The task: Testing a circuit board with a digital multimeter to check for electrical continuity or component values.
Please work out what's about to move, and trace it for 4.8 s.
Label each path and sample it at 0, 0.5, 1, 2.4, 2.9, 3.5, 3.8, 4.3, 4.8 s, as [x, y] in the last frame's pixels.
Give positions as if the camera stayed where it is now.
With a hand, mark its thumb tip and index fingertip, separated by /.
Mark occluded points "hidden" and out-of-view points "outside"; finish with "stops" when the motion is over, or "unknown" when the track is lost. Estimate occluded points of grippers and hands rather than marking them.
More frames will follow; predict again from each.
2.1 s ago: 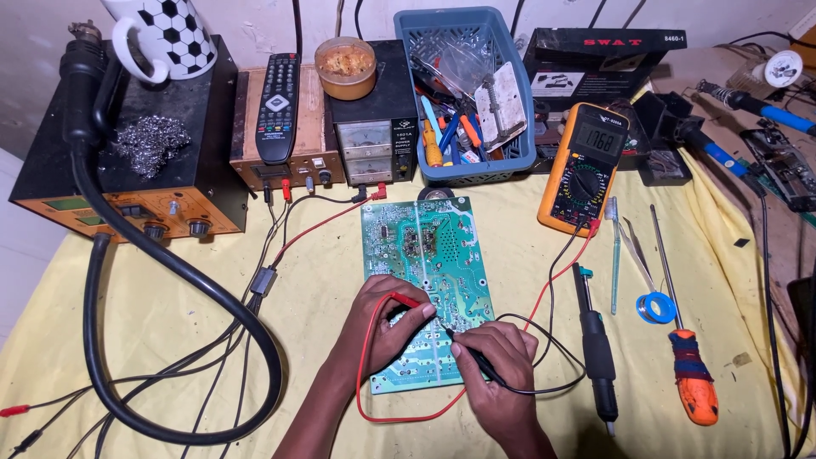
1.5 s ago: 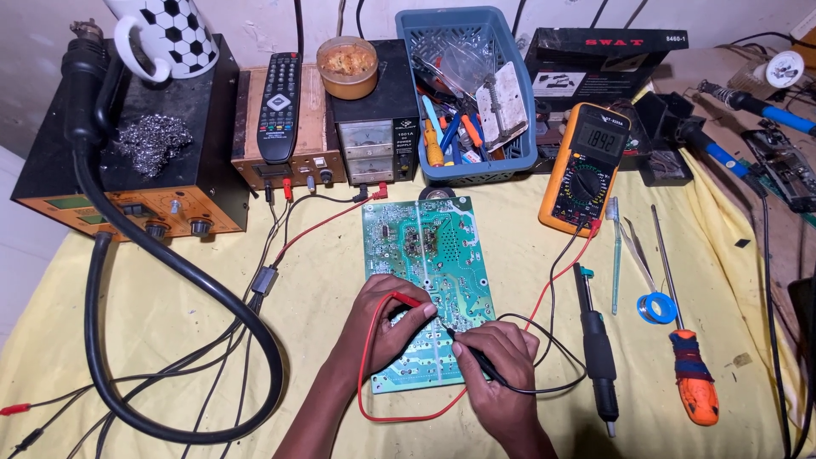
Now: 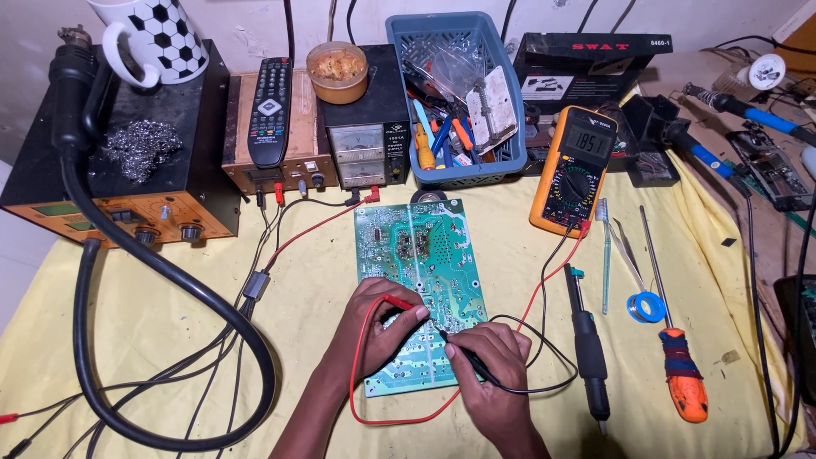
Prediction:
red multimeter probe: [399, 303] [398, 303] [399, 303] [401, 302] [399, 301] [372, 268] [360, 261] [367, 262] [375, 268]
black multimeter probe: [468, 357] [468, 357] [468, 357] [468, 353] [468, 356] [491, 292] [499, 233] [492, 237] [497, 241]
left hand: [427, 311]/[424, 313] [426, 310]/[423, 313] [427, 311]/[423, 314] [427, 309]/[424, 312] [426, 308]/[423, 311] [377, 271]/[389, 250] [361, 263]/[374, 244] [372, 264]/[386, 246] [387, 268]/[396, 249]
right hand: [448, 349]/[447, 344] [448, 349]/[446, 344] [448, 348]/[447, 347] [448, 348]/[448, 343] [452, 349]/[452, 345] [479, 295]/[473, 267] [504, 224]/[482, 220] [498, 229]/[474, 228] [511, 228]/[483, 236]

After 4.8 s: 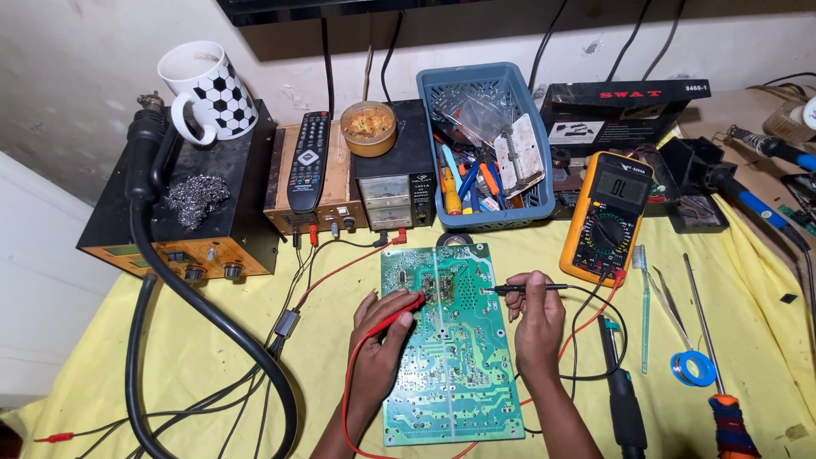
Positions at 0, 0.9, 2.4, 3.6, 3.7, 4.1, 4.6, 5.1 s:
red multimeter probe: [398, 314] [386, 312] [372, 311] [375, 313] [377, 313] [368, 312] stops
left hand: [410, 316]/[420, 295] [402, 313]/[409, 300] [392, 307]/[396, 295] [398, 308]/[399, 291] [400, 308]/[401, 292] [386, 302]/[391, 295] stops
right hand: [539, 276]/[510, 283] [534, 275]/[508, 294] [531, 276]/[505, 291] [510, 281]/[495, 273] [515, 279]/[497, 277] [533, 276]/[512, 283] stops

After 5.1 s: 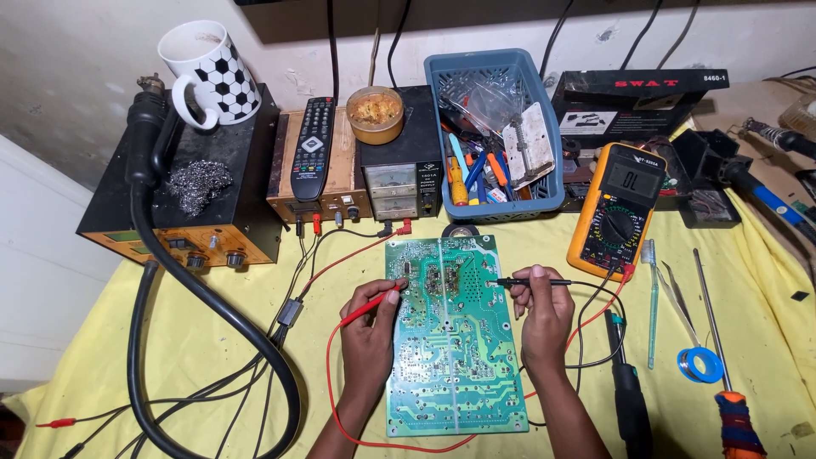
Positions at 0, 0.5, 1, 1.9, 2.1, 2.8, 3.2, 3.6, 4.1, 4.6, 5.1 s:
red multimeter probe: [371, 305] [366, 285] [374, 286] stops
left hand: [393, 293]/[399, 285] [387, 275]/[393, 267] [394, 278]/[402, 268] [397, 280]/[405, 272] [397, 279]/[405, 271] [397, 279]/[405, 273] [397, 279]/[405, 273] [397, 279]/[405, 273] [397, 279]/[405, 273] [397, 278]/[405, 272] [393, 277]/[401, 266]

